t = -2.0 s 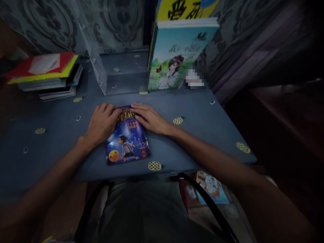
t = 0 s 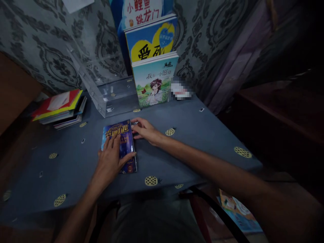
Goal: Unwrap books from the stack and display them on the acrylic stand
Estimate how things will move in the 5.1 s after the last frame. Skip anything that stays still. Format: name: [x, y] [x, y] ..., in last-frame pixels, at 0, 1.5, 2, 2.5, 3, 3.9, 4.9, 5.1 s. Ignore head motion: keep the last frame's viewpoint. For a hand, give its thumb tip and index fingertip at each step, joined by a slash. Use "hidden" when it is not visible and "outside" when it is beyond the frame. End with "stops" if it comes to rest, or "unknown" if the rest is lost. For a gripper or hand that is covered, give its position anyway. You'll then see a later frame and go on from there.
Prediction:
dark blue book with gold title: [119, 146] [114, 152] [115, 154] [116, 152] [114, 131] [122, 117] [142, 106] [145, 107]
left hand: [133, 150]/[123, 134] [123, 148]/[124, 139] [108, 145]/[105, 134] [106, 138]/[108, 134] [103, 121]/[105, 114] [125, 125]/[124, 126] [132, 117]/[132, 116] [135, 120]/[135, 120]
right hand: [129, 125]/[130, 122] [133, 121]/[131, 122] [129, 137]/[126, 129] [127, 134]/[131, 116] [125, 128]/[124, 124] [135, 122]/[134, 117] [150, 109]/[149, 107] [154, 111]/[153, 107]

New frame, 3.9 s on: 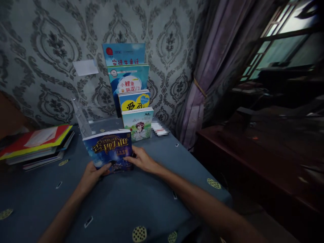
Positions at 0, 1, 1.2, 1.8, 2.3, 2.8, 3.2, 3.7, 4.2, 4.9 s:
dark blue book with gold title: [111, 154] [130, 144] [134, 145] [140, 153] [142, 154] [140, 151] [137, 135] [137, 120] [139, 123] [134, 124]
left hand: [113, 162]/[111, 162] [120, 153]/[119, 152] [122, 156]/[122, 156] [123, 162]/[125, 160] [124, 164]/[126, 160] [123, 160]/[124, 159] [123, 145]/[124, 144] [126, 127]/[125, 127] [130, 130]/[129, 131] [126, 130]/[122, 124]
right hand: [123, 159]/[122, 154] [136, 147]/[135, 144] [139, 148]/[138, 144] [140, 138]/[138, 133] [142, 138]/[140, 134] [138, 154]/[138, 148] [139, 141]/[138, 138] [142, 123]/[141, 119] [144, 127]/[143, 124] [148, 126]/[146, 124]

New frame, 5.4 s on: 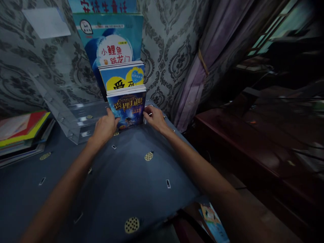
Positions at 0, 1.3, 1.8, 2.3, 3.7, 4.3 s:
left hand: [119, 119]/[109, 111] [118, 114]/[111, 109] [117, 111]/[113, 106] [118, 113]/[107, 97] [118, 117]/[107, 99] [120, 112]/[110, 94]
right hand: [144, 113]/[142, 114] [141, 109]/[144, 93] [140, 107]/[141, 89] [140, 107]/[142, 88] [140, 106]/[142, 88] [137, 106]/[138, 91]

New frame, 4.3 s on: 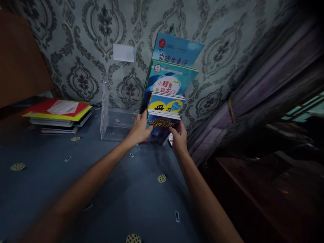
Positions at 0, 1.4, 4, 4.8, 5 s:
left hand: [152, 126]/[149, 109] [135, 150]/[141, 147] [94, 145]/[105, 142] [73, 120]/[70, 111] [68, 122]/[68, 115]
right hand: [168, 127]/[172, 116] [152, 161]/[149, 163] unknown

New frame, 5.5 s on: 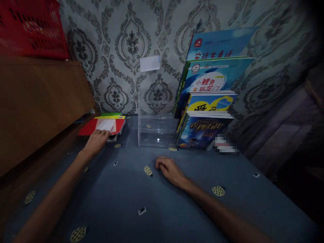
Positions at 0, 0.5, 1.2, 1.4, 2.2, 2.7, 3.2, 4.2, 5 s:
red picture puzzle book: [102, 127] [108, 157] [147, 189] [148, 189] [146, 187] [146, 187] [146, 187] [146, 187] [152, 167]
left hand: [105, 137]/[108, 135] [115, 169]/[118, 169] [168, 219]/[164, 207] [146, 188]/[151, 180] [127, 156]/[131, 158] [127, 155]/[130, 155] [127, 157]/[131, 157] [154, 218]/[159, 194] [145, 174]/[141, 178]
right hand: [161, 166]/[158, 170] [161, 167]/[158, 171] [154, 171]/[149, 171] [152, 171]/[147, 172] [114, 209]/[109, 194] [136, 180]/[131, 167] [162, 175]/[153, 169] [166, 170]/[157, 167] [177, 165]/[168, 171]

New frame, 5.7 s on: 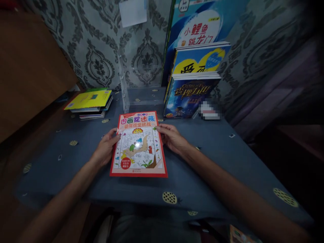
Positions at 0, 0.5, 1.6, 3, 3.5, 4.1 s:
red picture puzzle book: [138, 144] [138, 151] [119, 149] [120, 146] [124, 147] [120, 145]
left hand: [124, 134]/[121, 130] [124, 136]/[125, 131] [134, 135]/[141, 132] [142, 141]/[139, 144] [123, 151]/[124, 144] [120, 175]/[124, 163]
right hand: [153, 129]/[155, 132] [149, 140]/[154, 141] [149, 136]/[149, 139] [157, 127]/[151, 124] [148, 143]/[145, 139] [142, 130]/[139, 131]

